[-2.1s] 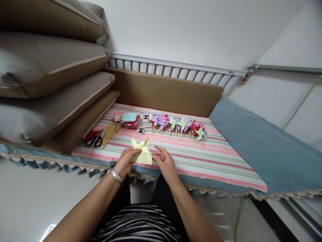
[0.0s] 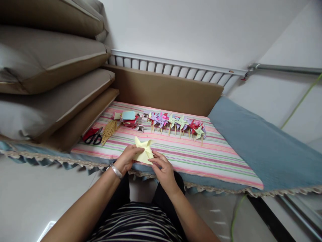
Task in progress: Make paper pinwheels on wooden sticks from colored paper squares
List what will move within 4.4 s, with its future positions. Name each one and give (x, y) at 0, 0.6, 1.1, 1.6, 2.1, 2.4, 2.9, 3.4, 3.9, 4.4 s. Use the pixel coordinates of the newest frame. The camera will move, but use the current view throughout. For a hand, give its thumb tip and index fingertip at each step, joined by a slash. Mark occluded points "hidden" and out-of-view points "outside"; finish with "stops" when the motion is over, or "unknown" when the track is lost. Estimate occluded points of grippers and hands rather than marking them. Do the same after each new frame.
yellow paper pinwheel: (144, 151) (146, 151) (148, 154) (143, 152) (144, 152) (145, 151) (145, 152) (141, 150) (131, 139) (140, 128)
left hand: (146, 150)/(146, 150) (148, 152)/(147, 152) (150, 154)/(150, 152) (145, 152)/(145, 150) (145, 151)/(144, 150) (147, 152)/(146, 151) (148, 154)/(147, 153) (144, 154)/(144, 151) (132, 139)/(132, 140) (141, 127)/(140, 128)
right hand: (153, 163)/(148, 160) (151, 159)/(149, 158) (151, 154)/(150, 154) (150, 156)/(147, 154) (152, 161)/(146, 157) (150, 159)/(148, 157) (149, 156)/(149, 156) (145, 154)/(144, 155) (149, 138)/(147, 138) (148, 135)/(146, 135)

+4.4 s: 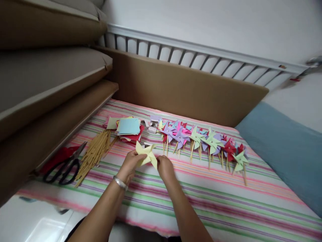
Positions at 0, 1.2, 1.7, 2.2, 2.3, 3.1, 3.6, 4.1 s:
yellow paper pinwheel: (147, 155) (154, 156) stops
left hand: (148, 155)/(147, 153) (158, 157)/(156, 155) (157, 156)/(156, 155) (158, 158)/(157, 155) (158, 157)/(157, 155) (159, 158)/(157, 155) (158, 159)/(155, 157) (159, 157)/(158, 155)
right hand: (159, 162)/(155, 163) (158, 159)/(156, 158) (158, 159)/(157, 159) (158, 158)/(158, 160) stops

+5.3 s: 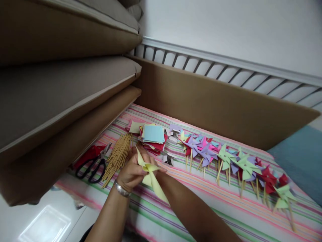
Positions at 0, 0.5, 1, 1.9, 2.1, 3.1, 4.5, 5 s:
yellow paper pinwheel: (151, 175) (136, 169) (190, 187) (199, 175) (196, 174) (197, 174) (209, 191) (293, 192)
wooden stick: hidden hidden (193, 171) (204, 167) (200, 167) (202, 168) (236, 221) (301, 221)
left hand: (149, 169)/(145, 168) (133, 162)/(131, 163) (190, 186)/(189, 186) (196, 168)/(200, 169) (193, 167)/(197, 168) (194, 168)/(198, 169) (231, 200)/(205, 169) unknown

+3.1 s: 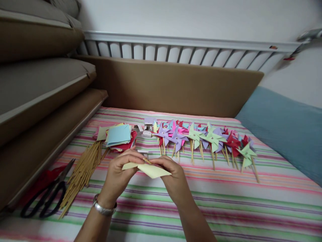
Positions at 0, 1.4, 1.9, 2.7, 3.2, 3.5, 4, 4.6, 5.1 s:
yellow paper pinwheel: (148, 169) (166, 178) (245, 149) (241, 153) stops
wooden stick: (148, 162) (190, 197) (252, 173) (246, 179) stops
dark-handled scissors: (49, 194) (49, 194) (49, 194) (49, 194) (61, 184) (56, 188) (44, 197) stops
left hand: (143, 164)/(145, 165) (180, 187)/(162, 159) unknown
right hand: (151, 165)/(148, 162) (197, 206)/(197, 204) (253, 176)/(251, 173) (200, 206)/(195, 198) (200, 204)/(195, 198) stops

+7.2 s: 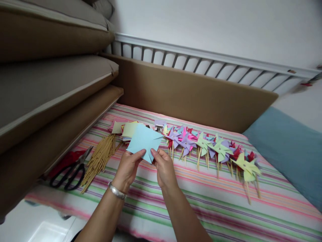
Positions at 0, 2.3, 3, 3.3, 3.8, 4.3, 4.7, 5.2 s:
light blue paper square: (145, 142) outside (141, 138) (144, 140) (147, 143) stops
dark-handled scissors: (71, 173) (99, 182) (157, 188) (159, 190) (158, 190) (159, 188) stops
left hand: (146, 150)/(146, 143) outside (143, 141)/(139, 133) (146, 143)/(141, 136) (148, 146)/(146, 141) stops
right hand: (152, 149)/(153, 155) (83, 189)/(108, 162) (150, 192)/(148, 175) (151, 191)/(148, 178) (148, 189)/(146, 178) (150, 187)/(148, 173) (150, 186)/(148, 172) (148, 186)/(148, 172)

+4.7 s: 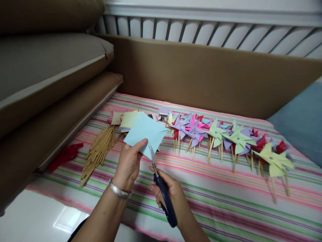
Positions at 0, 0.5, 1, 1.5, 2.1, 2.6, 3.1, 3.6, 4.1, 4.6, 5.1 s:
light blue paper square: (146, 135) (146, 135) (146, 134) (155, 155) (175, 153) (144, 137) stops
dark-handled scissors: (160, 183) (160, 183) (160, 182) (191, 166) (196, 162) (168, 183) (165, 184) (165, 183) stops
left hand: (147, 139)/(145, 132) (147, 139)/(145, 133) (146, 138)/(144, 132) (154, 157)/(156, 151) (176, 159)/(175, 152) (147, 141)/(143, 133) (145, 141)/(142, 132) (147, 142)/(143, 132) (148, 142)/(144, 133) (148, 142)/(143, 132) (147, 141)/(144, 134)
right hand: (148, 183)/(148, 167) (146, 184)/(148, 166) (148, 183)/(148, 167) (181, 165)/(184, 151) (184, 159)/(190, 149) (157, 187)/(156, 172) (153, 185)/(152, 173) (153, 182)/(151, 170) (152, 183)/(152, 168) stops

